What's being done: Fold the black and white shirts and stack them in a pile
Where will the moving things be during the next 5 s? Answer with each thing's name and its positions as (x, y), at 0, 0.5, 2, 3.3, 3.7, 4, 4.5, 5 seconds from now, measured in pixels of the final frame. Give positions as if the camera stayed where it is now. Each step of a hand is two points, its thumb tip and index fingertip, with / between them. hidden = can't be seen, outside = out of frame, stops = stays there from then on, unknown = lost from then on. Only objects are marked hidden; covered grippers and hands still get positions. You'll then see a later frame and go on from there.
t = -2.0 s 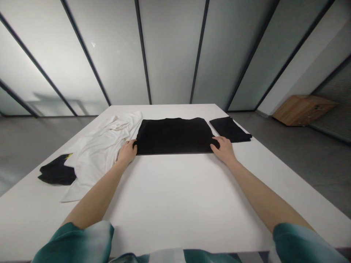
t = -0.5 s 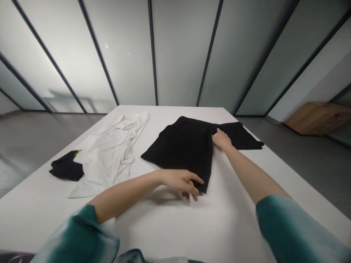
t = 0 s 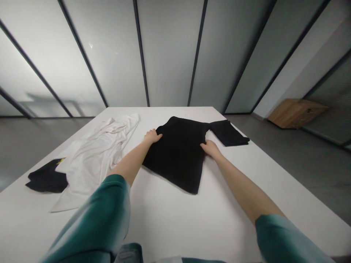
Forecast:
black shirt: (178, 148) (180, 149) (177, 106) (174, 142) stops
left hand: (161, 135)/(155, 132) (164, 134)/(162, 133) (151, 82)/(150, 80) (152, 145)/(151, 140) (155, 139)/(149, 135) (153, 128)/(153, 131) (162, 130)/(159, 123) (166, 143)/(162, 136)
right hand: (201, 144)/(200, 146) (198, 148)/(199, 147) (214, 88)/(214, 85) (197, 144)/(195, 140) (196, 137)/(198, 135) (193, 130)/(195, 129) (184, 131)/(186, 125) (185, 142)/(188, 136)

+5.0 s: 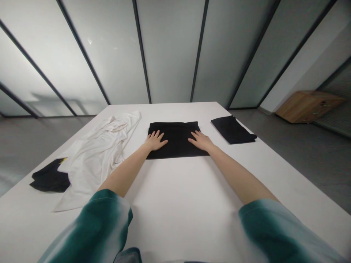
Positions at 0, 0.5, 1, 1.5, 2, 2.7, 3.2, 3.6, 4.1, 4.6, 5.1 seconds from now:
black shirt: (176, 140) (176, 141) (176, 140) (175, 140) (176, 140) (176, 140) (179, 142) (180, 144) (182, 144) (178, 144) (178, 114)
left hand: (167, 141)/(163, 134) (155, 141)/(154, 137) (155, 141)/(154, 137) (155, 141)/(155, 137) (155, 141)/(155, 137) (155, 142)/(153, 133) (159, 147)/(160, 145) (165, 138)/(166, 136) (170, 132)/(165, 131) (166, 127)/(166, 127) (160, 110)/(159, 102)
right hand: (188, 139)/(190, 133) (197, 137)/(196, 135) (200, 136)/(198, 135) (184, 152)/(184, 139) (208, 137)/(204, 134) (200, 140)/(203, 135) (203, 134)/(200, 126) (201, 126)/(202, 125) (195, 143)/(198, 145) (200, 133)/(202, 133) (198, 111)/(200, 102)

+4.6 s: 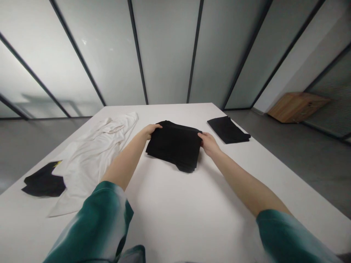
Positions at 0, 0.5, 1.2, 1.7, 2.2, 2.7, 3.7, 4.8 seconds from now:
black shirt: (175, 145) (175, 115) (175, 142) (175, 144) stops
left hand: (163, 128)/(163, 128) (157, 111)/(156, 104) (159, 138)/(149, 135) (160, 142)/(157, 139) (152, 137)/(152, 142) (156, 128)/(154, 135) (168, 144)/(167, 137) (145, 135)/(146, 135)
right hand: (196, 133)/(199, 133) (194, 112)/(196, 103) (191, 139)/(194, 139) (194, 140)/(196, 143) (194, 136)/(199, 143) (193, 138)/(198, 144) (178, 144)/(180, 137) (196, 137)/(195, 141)

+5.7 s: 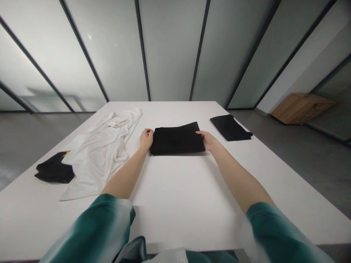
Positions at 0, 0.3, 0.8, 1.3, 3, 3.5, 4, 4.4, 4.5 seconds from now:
black shirt: (177, 140) (177, 140) (177, 140) (177, 140) hidden (233, 124) stops

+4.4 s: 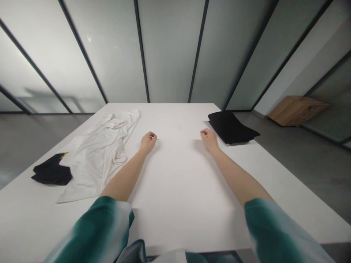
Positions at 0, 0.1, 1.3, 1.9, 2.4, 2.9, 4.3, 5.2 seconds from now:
white shirt: (98, 154) (98, 154) (98, 154) (98, 154) (97, 150) (118, 150) (170, 152) (158, 151)
left hand: (155, 136)/(156, 137) (155, 137)/(156, 138) (156, 138)/(157, 139) (137, 128)/(134, 125) (126, 124)/(119, 120) (183, 126)/(180, 121) (161, 132)/(164, 130) (154, 139)/(155, 137)
right hand: (202, 134)/(199, 133) (196, 139)/(194, 139) (196, 141)/(193, 141) (196, 141)/(193, 141) (195, 141)/(193, 142) (195, 142)/(193, 137) (185, 132)/(179, 130) (181, 145)/(179, 142)

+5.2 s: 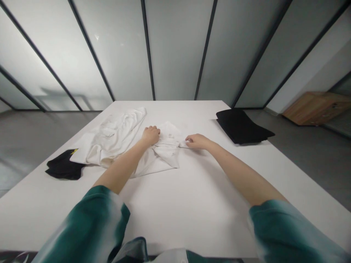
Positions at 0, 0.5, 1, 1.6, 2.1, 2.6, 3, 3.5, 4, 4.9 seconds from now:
white shirt: (163, 150) (165, 149) (163, 146) (167, 146) (178, 121) (191, 107) (182, 128) (183, 127) (185, 133) (184, 133)
left hand: (159, 137)/(160, 135) (169, 126)/(169, 128) (162, 114)/(162, 114) (151, 128)/(153, 128) (155, 92)/(159, 101) (170, 93)/(167, 82) (176, 138)/(164, 140) (173, 138)/(173, 139) (165, 127)/(166, 135) (168, 141)/(165, 140)
right hand: (187, 144)/(185, 141) (190, 136)/(188, 136) (186, 138)/(189, 134) (213, 124)/(209, 123) (236, 89)/(224, 96) (207, 77)/(212, 62) (194, 138)/(203, 140) (204, 136)/(203, 140) (209, 126)/(205, 127) (193, 149)/(195, 140)

